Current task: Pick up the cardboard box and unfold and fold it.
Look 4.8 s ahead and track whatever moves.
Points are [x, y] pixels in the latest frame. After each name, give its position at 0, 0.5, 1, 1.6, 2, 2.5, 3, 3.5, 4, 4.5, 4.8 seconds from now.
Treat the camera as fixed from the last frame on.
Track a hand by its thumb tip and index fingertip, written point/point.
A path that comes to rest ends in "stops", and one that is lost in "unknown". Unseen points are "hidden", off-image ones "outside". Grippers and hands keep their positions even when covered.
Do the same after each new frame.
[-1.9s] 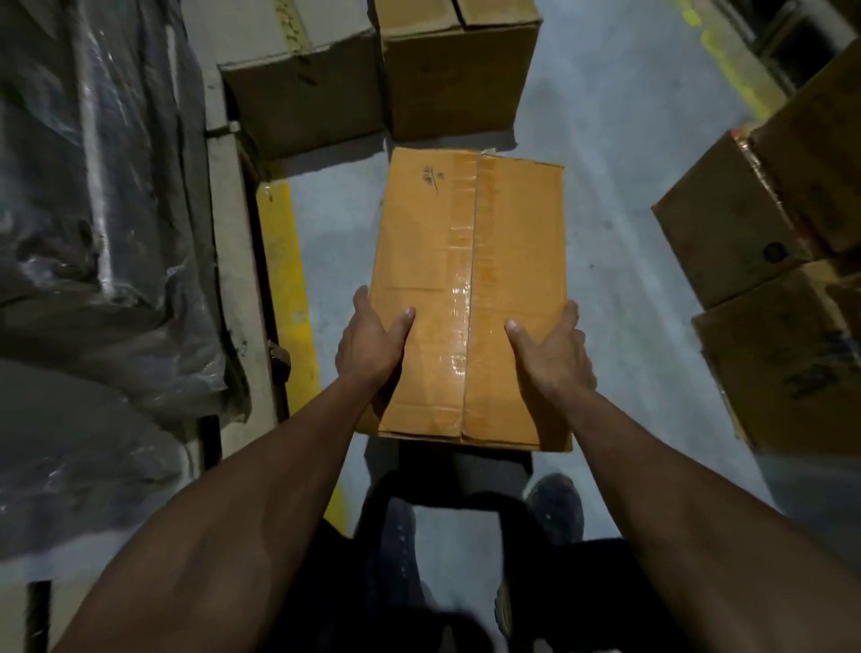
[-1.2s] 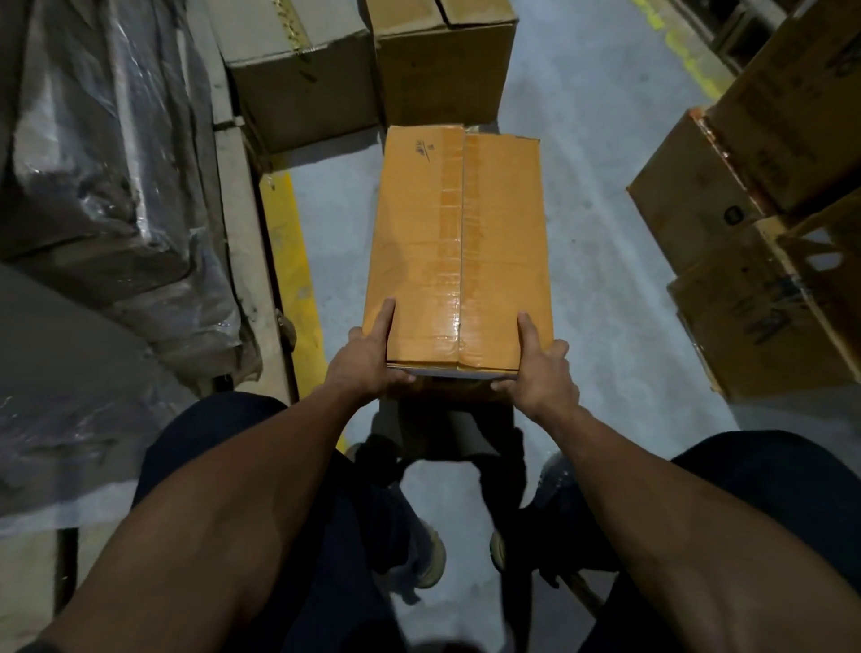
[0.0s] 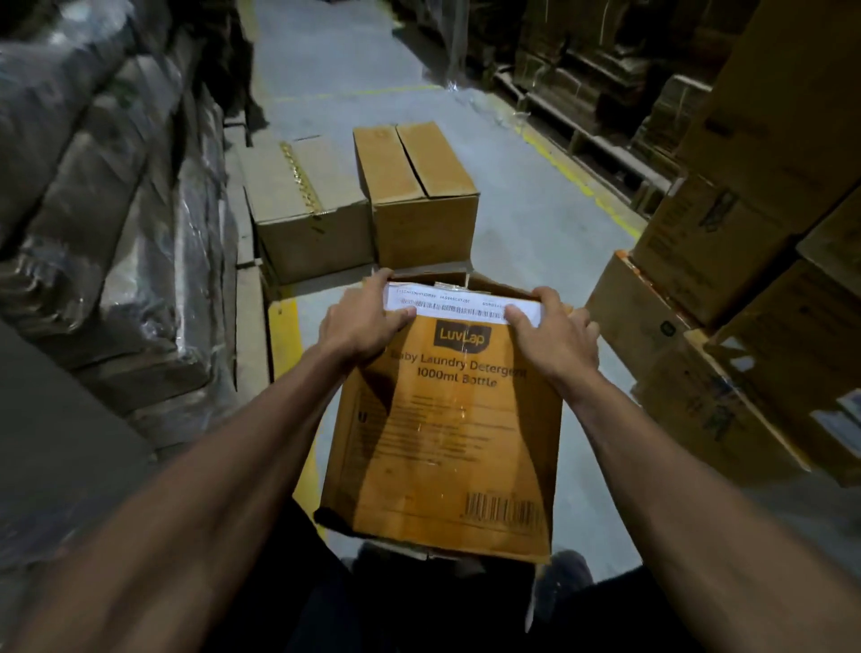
orange LuvLap cardboard box: [447, 415] [471, 335] [465, 348] [455, 431] [456, 416] [459, 390] [455, 398] stops
left hand: [414, 307]/[387, 269] [430, 405]/[391, 329] [422, 373]/[400, 313] [430, 314]/[390, 285] [406, 350]/[371, 357] [400, 344]/[367, 372] [418, 403]/[377, 395] [472, 420]/[458, 407] [417, 400]/[393, 389] [386, 413]/[359, 405] [380, 413]/[370, 436]
right hand: [510, 301]/[535, 287] [493, 415]/[540, 354] [505, 381]/[541, 334] [521, 327]/[583, 290] [515, 380]/[546, 382] [519, 362]/[536, 384] [485, 407]/[511, 379] [486, 411]/[511, 379] [486, 409]/[511, 379] [485, 408]/[510, 379] [466, 399]/[479, 370]

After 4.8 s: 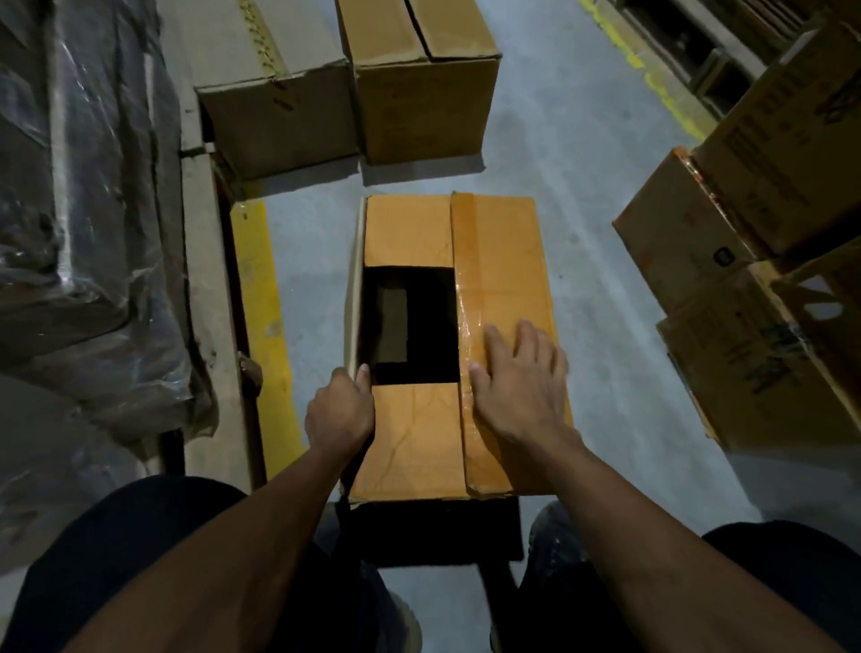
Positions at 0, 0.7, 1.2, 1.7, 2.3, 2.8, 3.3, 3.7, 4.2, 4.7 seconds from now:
orange LuvLap cardboard box: [455, 345] [463, 348] [462, 353] [454, 351] [455, 341] [456, 347] [459, 360] [457, 383] [447, 380] [450, 347]
left hand: [361, 363]/[350, 388] [360, 363]/[344, 387] [356, 365]/[338, 387] [358, 364]/[340, 387] [450, 383]/[430, 377] [490, 464]/[461, 478] [476, 518]/[455, 505] [484, 535]/[455, 507] [439, 273]/[447, 295] [454, 202]/[451, 208]
right hand: [473, 355]/[491, 314] [562, 329]/[586, 258] [629, 320]/[651, 320] [565, 346]/[555, 374] [550, 362]/[560, 380] [553, 406]/[566, 403] [557, 396]/[565, 397] [544, 398]/[561, 402] [540, 316]/[558, 303] [534, 309]/[549, 298]

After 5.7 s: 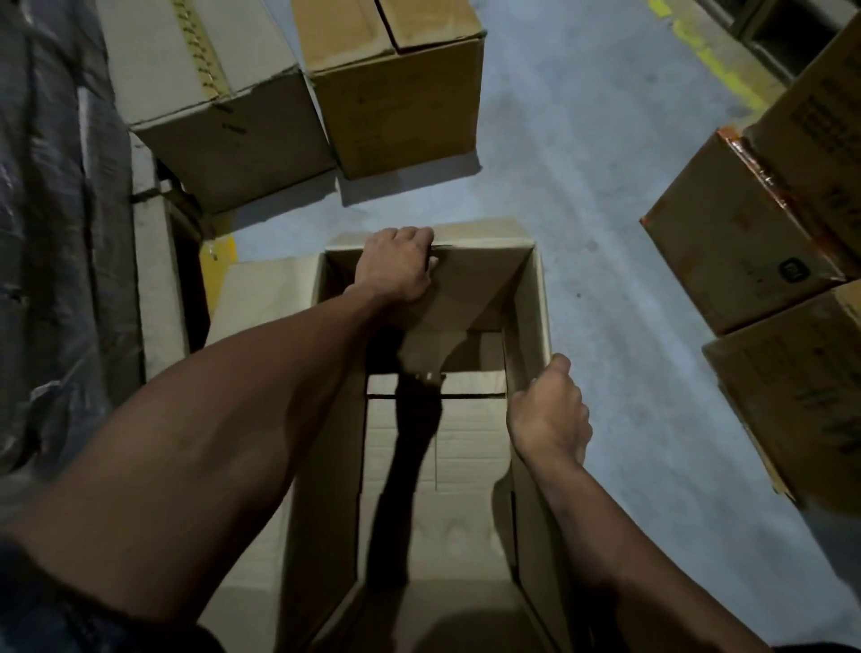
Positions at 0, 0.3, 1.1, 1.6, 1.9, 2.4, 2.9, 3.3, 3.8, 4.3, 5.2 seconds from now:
orange LuvLap cardboard box: [433, 438] [428, 436] [427, 470] [423, 461] [434, 521] [478, 528] [435, 405] [446, 403] [453, 401] [481, 499] [465, 493]
left hand: [432, 259]/[426, 235] [381, 311]/[355, 265] [310, 477]/[297, 481] [270, 464]/[258, 481] [243, 507]/[226, 535] [437, 583]/[436, 535] [496, 572]/[486, 498] [514, 566]/[476, 536] [504, 556]/[480, 515] [300, 462]/[215, 335] [207, 481]/[185, 379]
right hand: [530, 390]/[551, 365] [534, 391]/[555, 368] [552, 477]/[560, 457] [597, 474]/[600, 458] [667, 546]/[668, 550] [789, 588]/[779, 603] [759, 517]/[811, 579] [750, 496]/[747, 496] [752, 488]/[737, 487] [777, 516]/[767, 516] [748, 502]/[740, 490]

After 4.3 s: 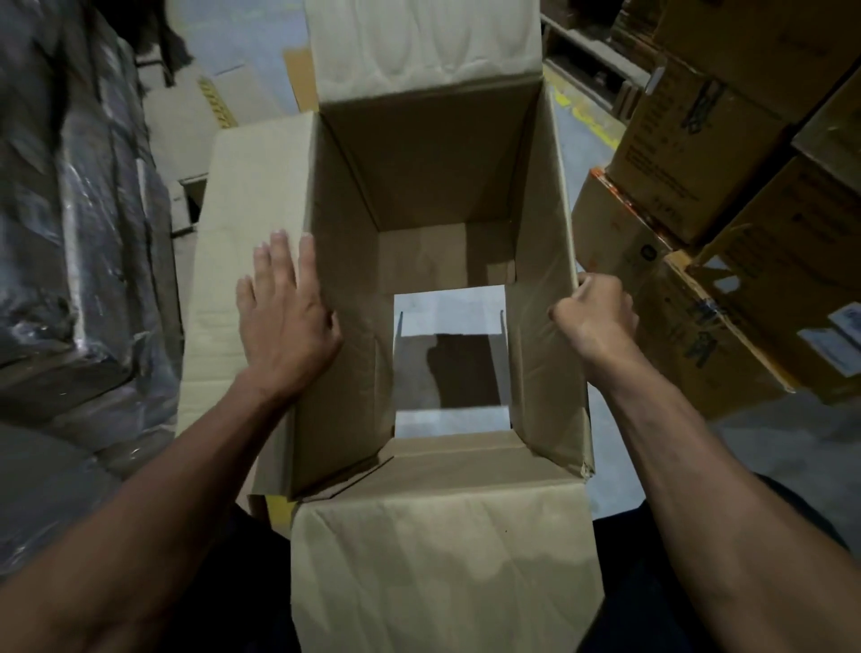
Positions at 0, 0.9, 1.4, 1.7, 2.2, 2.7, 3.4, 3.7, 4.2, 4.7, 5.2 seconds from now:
orange LuvLap cardboard box: [430, 310] [423, 309] [455, 319] [490, 320] [520, 319] [408, 269] [359, 31] outside outside outside outside
left hand: [338, 307]/[303, 230] [292, 313]/[281, 264] [347, 360]/[350, 296] [396, 406]/[397, 355] [497, 424]/[453, 356] [381, 315]/[363, 333] [233, 1]/[232, 20] outside outside outside outside
right hand: [566, 303]/[559, 300] [556, 302]/[549, 293] [569, 280]/[576, 270] [559, 279]/[566, 271] [548, 280]/[553, 265] [481, 271]/[487, 258] [574, 139]/[548, 165] outside outside outside outside

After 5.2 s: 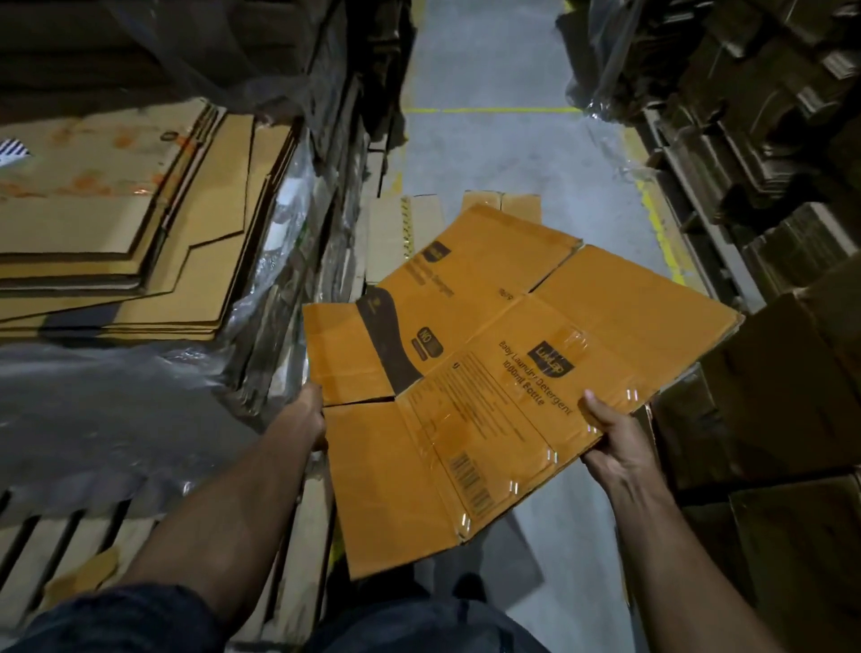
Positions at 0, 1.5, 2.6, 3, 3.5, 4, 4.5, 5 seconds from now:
orange LuvLap cardboard box: [491, 370] [298, 244] [126, 185] [112, 194] [65, 183] [50, 180] [36, 187] [36, 187]
left hand: [331, 383]/[348, 398] [96, 243]/[135, 271] outside [92, 219]/[54, 237] [71, 197]/[24, 213] [150, 209]/[73, 201] [155, 176]/[124, 180] [260, 166]/[256, 173]
right hand: [577, 393]/[578, 378] [491, 270]/[477, 287] [241, 106]/[255, 126] [209, 139]/[237, 120] [150, 159]/[155, 136] [148, 165]/[148, 138] [195, 141]/[200, 130] [316, 165]/[334, 165]

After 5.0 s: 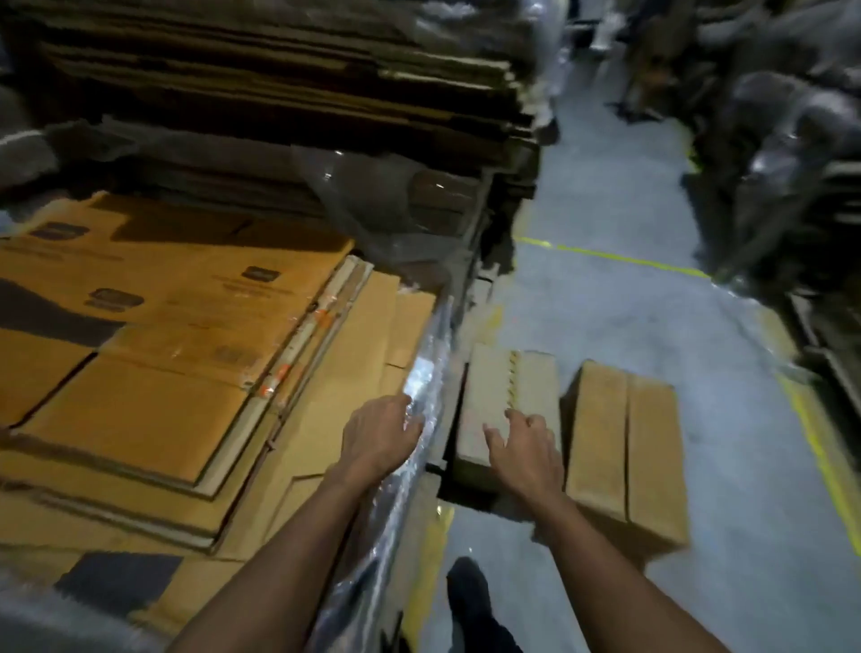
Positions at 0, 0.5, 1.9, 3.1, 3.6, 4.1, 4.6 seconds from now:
faded tan-brown cardboard box: [624, 458] [624, 458] [632, 436] [680, 528] outside outside outside
left hand: [419, 411]/[407, 406] [601, 493]/[579, 502] [618, 436]/[585, 423] [652, 488]/[620, 477] [621, 596]/[584, 578] outside outside
right hand: [491, 422]/[507, 412] [710, 564]/[726, 581] [667, 462]/[697, 470] [727, 547]/[752, 580] outside outside outside

